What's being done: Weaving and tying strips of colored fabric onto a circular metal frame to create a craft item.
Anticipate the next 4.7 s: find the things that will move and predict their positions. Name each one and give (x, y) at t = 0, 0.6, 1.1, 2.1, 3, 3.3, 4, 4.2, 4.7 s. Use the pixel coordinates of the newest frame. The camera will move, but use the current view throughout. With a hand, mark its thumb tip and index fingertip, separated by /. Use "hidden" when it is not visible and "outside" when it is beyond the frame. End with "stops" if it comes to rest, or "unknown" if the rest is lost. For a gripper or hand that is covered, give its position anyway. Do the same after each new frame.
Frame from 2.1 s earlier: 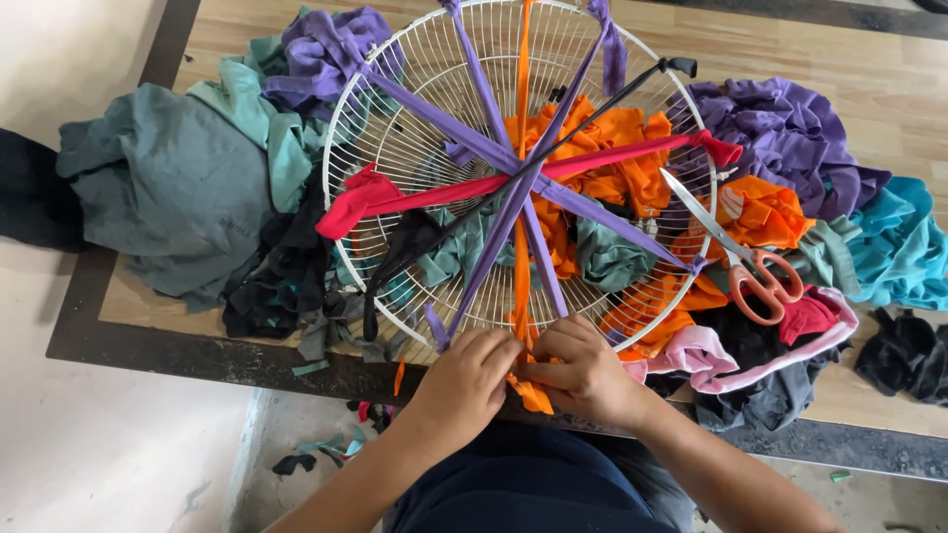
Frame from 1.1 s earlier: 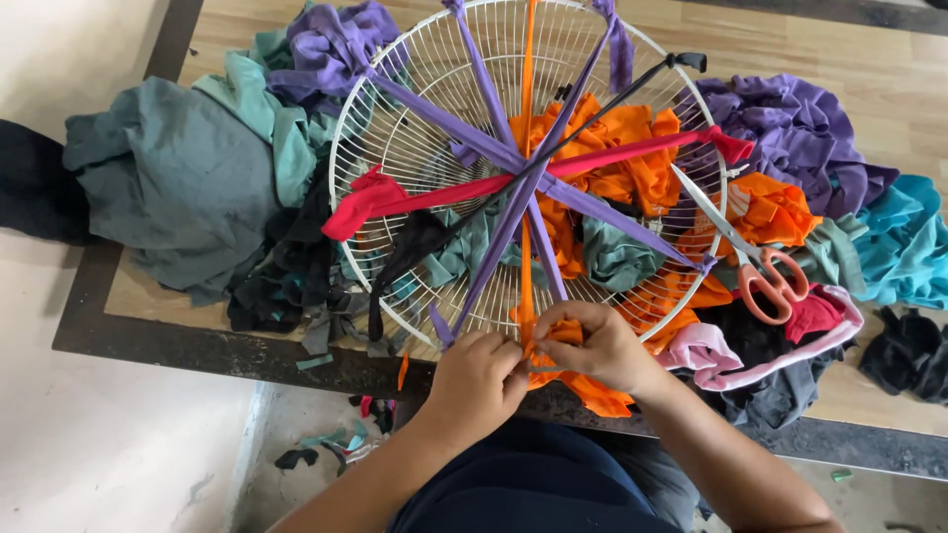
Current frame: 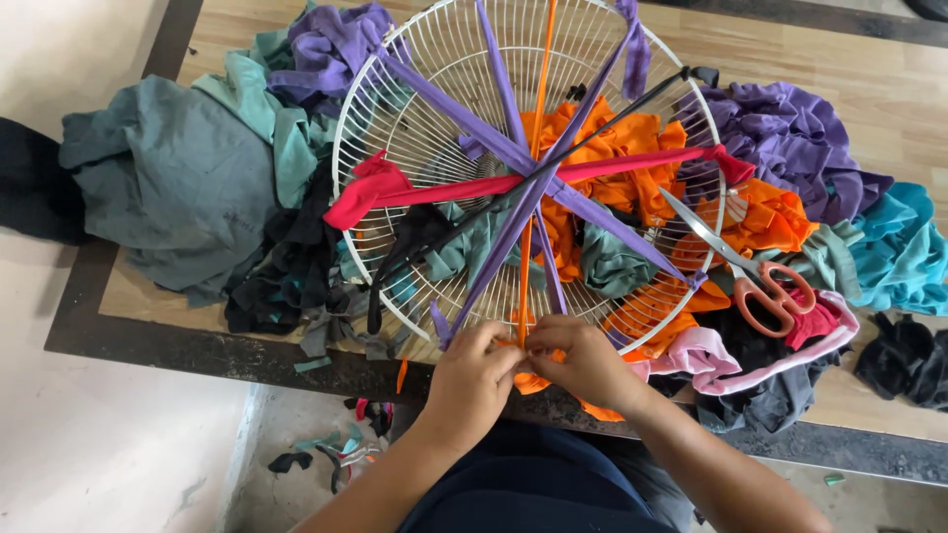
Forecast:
thin orange fabric strip: (532, 178) (529, 176) (529, 177) (527, 180) (533, 181) (535, 186) (544, 171) (546, 169) (554, 177)
left hand: (515, 366)/(522, 351) (508, 359)/(510, 352) (513, 355)/(512, 353) (530, 368)/(524, 345) (525, 380)/(535, 366) (530, 388)/(539, 375) (523, 350)/(529, 331) (532, 352)/(531, 340) (579, 353)/(580, 340)
right hand: (532, 361)/(529, 349) (530, 360)/(533, 346) (529, 372)/(526, 354) (542, 350)/(539, 328) (550, 429)/(554, 417) (557, 437)/(568, 424) (616, 334)/(606, 323) (632, 330)/(621, 315) (667, 341)/(656, 328)

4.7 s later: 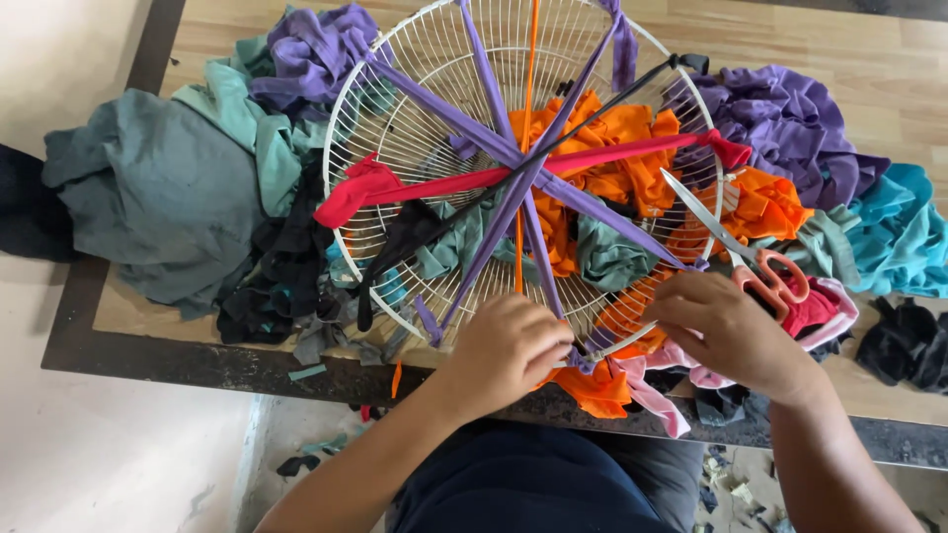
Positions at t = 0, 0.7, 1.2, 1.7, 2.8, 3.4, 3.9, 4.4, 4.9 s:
round white wire frame: (523, 178) (521, 174) (523, 177) (523, 177) (523, 184) (541, 207) stops
long orange fabric strip: (595, 388) (594, 383) (740, 195) (689, 119) (587, 247) (631, 234) (603, 209) (615, 233) (598, 243)
left hand: (568, 349)/(569, 337) (567, 344)/(573, 328) (512, 240)/(528, 251) (382, 195)/(393, 202) (407, 227)/(410, 210) (464, 337)/(429, 324) (476, 304)/(444, 228) (454, 251)/(463, 242) (371, 256)/(373, 245)
right hand: (658, 333)/(647, 320) (634, 382)/(633, 374) (818, 142)/(822, 133) (795, 100)/(775, 96) (576, 295)/(547, 249) (635, 270)/(613, 244) (521, 249)/(478, 228) (496, 285)/(459, 211) (414, 264)/(413, 248)

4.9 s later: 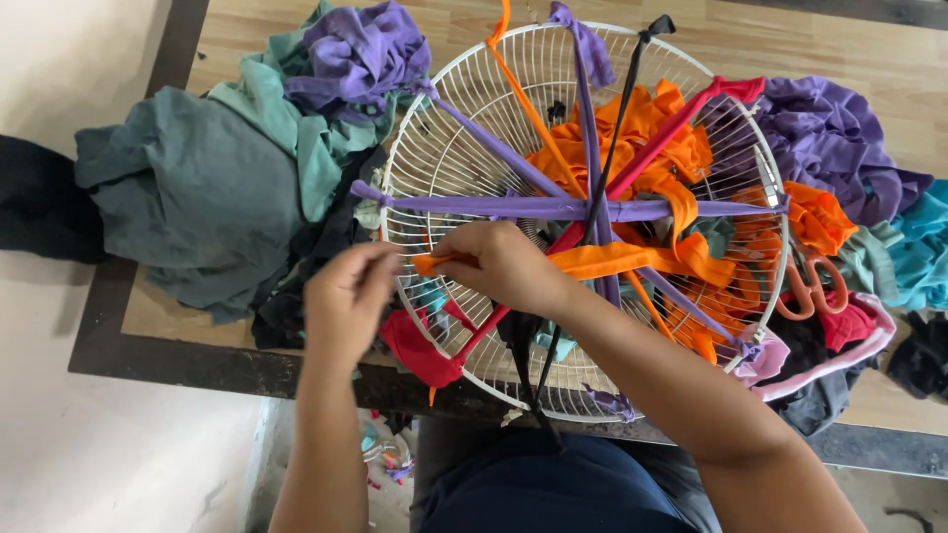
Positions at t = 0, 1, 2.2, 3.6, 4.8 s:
long orange fabric strip: (630, 258) (614, 252) (613, 255) (602, 261) (599, 253)
left hand: (398, 264)/(399, 252) (400, 314)/(406, 304) (381, 317)/(375, 302) (399, 302)/(399, 279) (397, 299)/(382, 299)
right hand: (441, 273)/(439, 256) (419, 305)/(407, 292) (436, 305)/(418, 273) (413, 290)/(419, 293) (409, 284)/(393, 290)

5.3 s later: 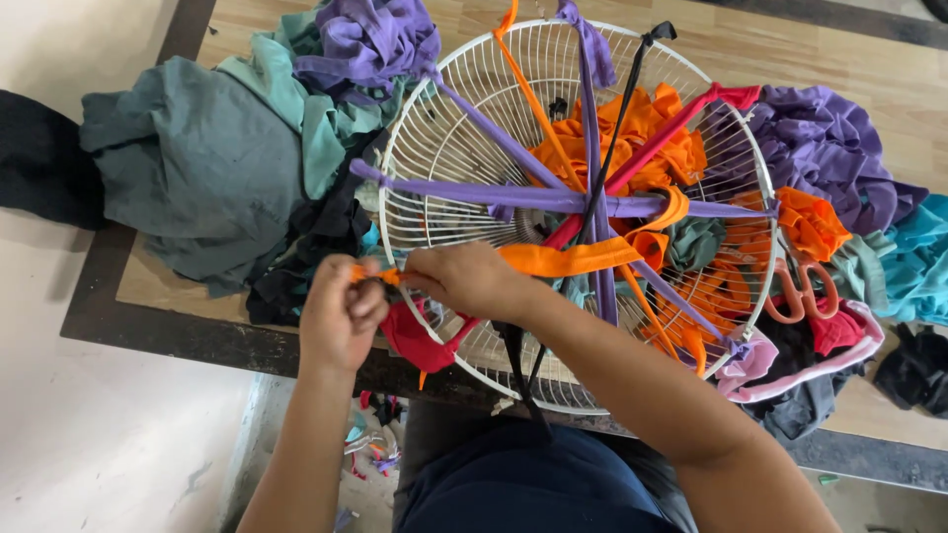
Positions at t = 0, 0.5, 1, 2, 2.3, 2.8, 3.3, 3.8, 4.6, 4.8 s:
round white wire frame: (578, 216) (585, 215) (575, 206) (574, 193) (571, 195) (571, 195) (574, 190) (574, 173) (568, 195) (572, 178)
long orange fabric strip: (604, 255) (603, 251) (580, 162) (580, 204) (569, 206) (555, 216) (565, 217) (568, 206) (572, 225) (574, 216)
left hand: (343, 268)/(350, 273) (375, 243)/(357, 268) (412, 153)/(403, 126) (382, 249)/(401, 245) (527, 326)/(535, 312) (560, 277)/(578, 276) (560, 262)/(576, 260) (569, 282)/(584, 290) (596, 321)/(605, 327) (582, 303)/(595, 308)
right hand: (410, 286)/(414, 274) (453, 279)/(440, 270) (680, 185)/(666, 174) (605, 396)/(625, 392) (592, 405)/(623, 404) (667, 452)/(677, 445) (621, 386)/(609, 357) (609, 382)/(603, 361) (636, 410)/(605, 364) (613, 377)/(599, 353)

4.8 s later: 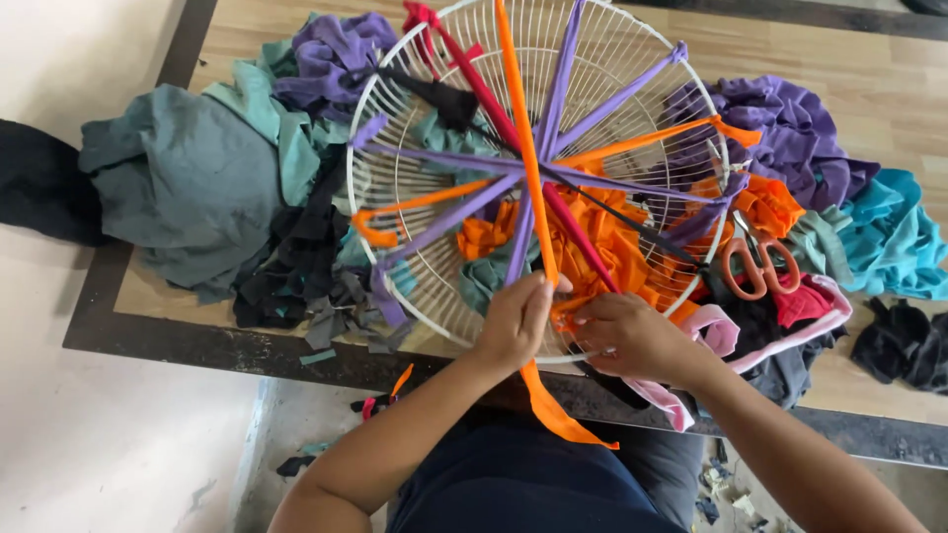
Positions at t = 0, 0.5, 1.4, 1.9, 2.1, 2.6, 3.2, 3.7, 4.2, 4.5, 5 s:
round white wire frame: (539, 175) (536, 158) (531, 166) (533, 167) (529, 163) (532, 163) (529, 159) (535, 155) (536, 157) (537, 150) (534, 150)
long orange fabric strip: (538, 207) (528, 196) (530, 196) (532, 196) (528, 195) (528, 197) (526, 195) stops
left hand: (550, 289)/(565, 294) (530, 335)/(545, 356) (555, 352)/(571, 363) (550, 354)/(565, 362) (547, 344)/(550, 371) (547, 349)/(543, 371) (540, 345)/(545, 341) (523, 333)/(530, 338) (528, 357)/(516, 360) (541, 340)/(529, 303) (538, 333)/(529, 312)
right hand: (594, 365)/(578, 342) (559, 343)/(546, 307) (574, 346)/(578, 333) (565, 343)/(552, 328) (561, 338)/(551, 332) (556, 321)/(549, 307) (553, 332)/(552, 331) (543, 328)/(537, 325) (539, 337)/(538, 324) (539, 327)/(541, 312) (540, 329)/(542, 312)

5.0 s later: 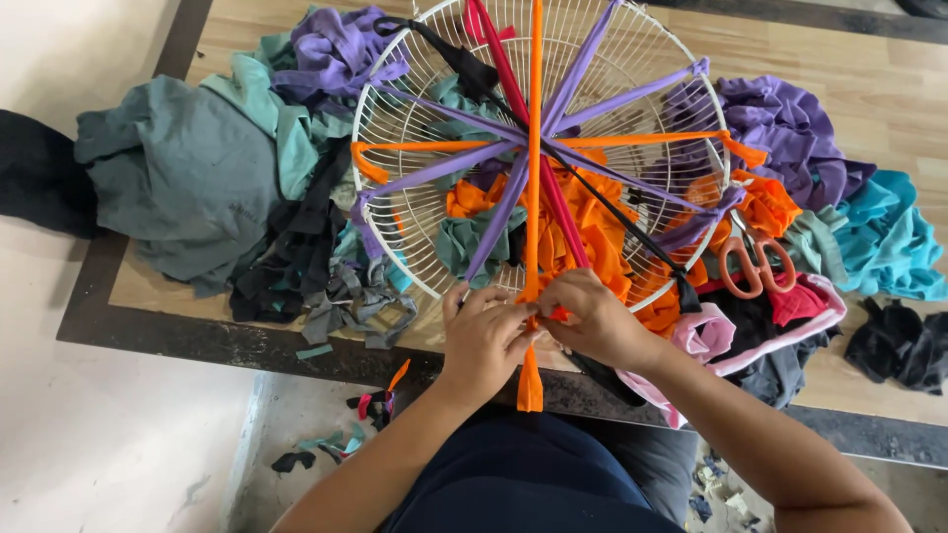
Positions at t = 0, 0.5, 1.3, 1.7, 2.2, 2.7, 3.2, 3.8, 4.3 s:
round white wire frame: (542, 151) (546, 153) (547, 158) (543, 161) (549, 166) (555, 172) (558, 177) (564, 178) (556, 172)
long orange fabric strip: (533, 190) (537, 190) (534, 189) (530, 194) (538, 196) (540, 201) (550, 174) (542, 201) (560, 194)
left hand: (541, 334)/(532, 313) (534, 332)/(528, 323) (520, 336)/(508, 330) (519, 337)/(511, 329) (524, 331)/(520, 318) (538, 345)/(513, 331) (524, 327)/(516, 324) (523, 336)/(513, 323) (516, 339)/(512, 327)
right hand: (543, 330)/(546, 313) (548, 336)/(538, 314) (653, 179)/(630, 138) (536, 352)/(522, 317) (559, 347)/(539, 332) (594, 232)/(553, 220) (475, 251)/(429, 203) (537, 309)/(530, 288) (503, 298)/(503, 291)

